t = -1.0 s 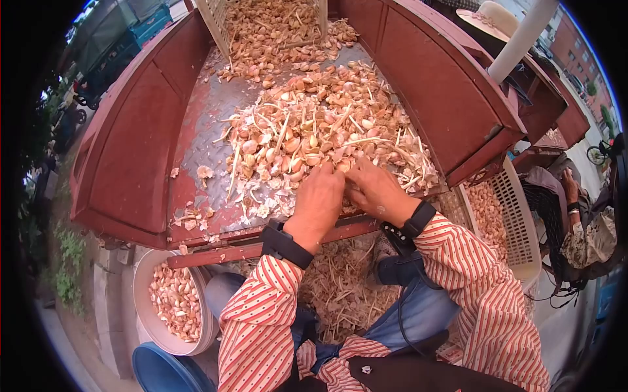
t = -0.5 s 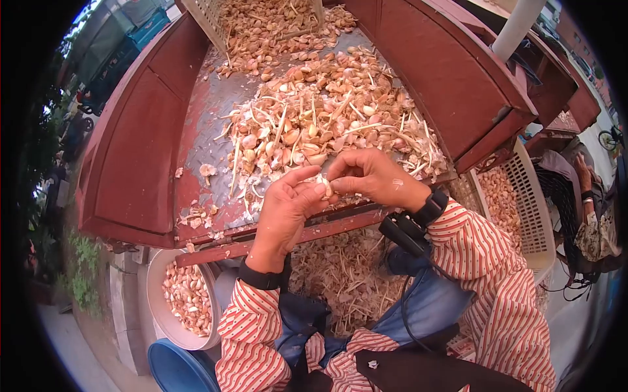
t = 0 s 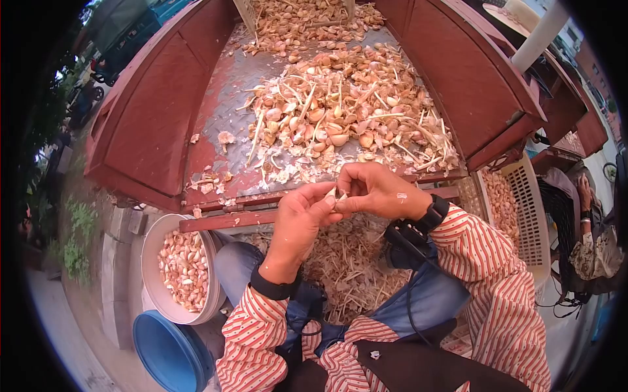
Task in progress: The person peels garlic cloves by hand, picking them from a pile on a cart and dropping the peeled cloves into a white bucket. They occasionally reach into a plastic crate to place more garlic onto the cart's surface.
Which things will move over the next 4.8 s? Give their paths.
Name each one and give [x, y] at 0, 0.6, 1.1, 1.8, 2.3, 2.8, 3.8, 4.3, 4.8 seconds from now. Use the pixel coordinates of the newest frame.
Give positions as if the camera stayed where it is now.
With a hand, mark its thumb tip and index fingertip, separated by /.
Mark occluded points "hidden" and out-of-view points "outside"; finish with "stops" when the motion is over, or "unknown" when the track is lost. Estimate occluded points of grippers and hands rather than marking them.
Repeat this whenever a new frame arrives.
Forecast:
garlic clove: [333, 197] [280, 302] hidden hidden hidden [190, 264] [295, 231] [207, 250] [294, 178]
left hand: [332, 197]/[336, 184] [264, 301]/[281, 274] outside outside outside [182, 267]/[181, 253] [291, 235]/[285, 228] [200, 249]/[201, 242] [289, 184]/[298, 178]
right hand: [339, 207]/[349, 197] [310, 212]/[312, 211] [305, 162]/[301, 152] [328, 148]/[318, 135] [317, 163]/[320, 155] [314, 177]/[316, 171] [307, 232]/[316, 228] [306, 214]/[319, 208] [305, 180]/[311, 175]

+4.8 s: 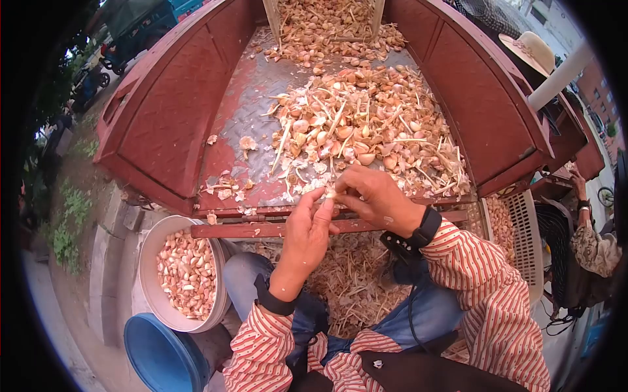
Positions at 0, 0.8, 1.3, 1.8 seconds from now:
left hand: [327, 200]/[332, 195] outside/[428, 381] outside outside
right hand: [341, 198]/[347, 193] [370, 175]/[368, 170] [364, 170]/[359, 168] [354, 199]/[352, 194]

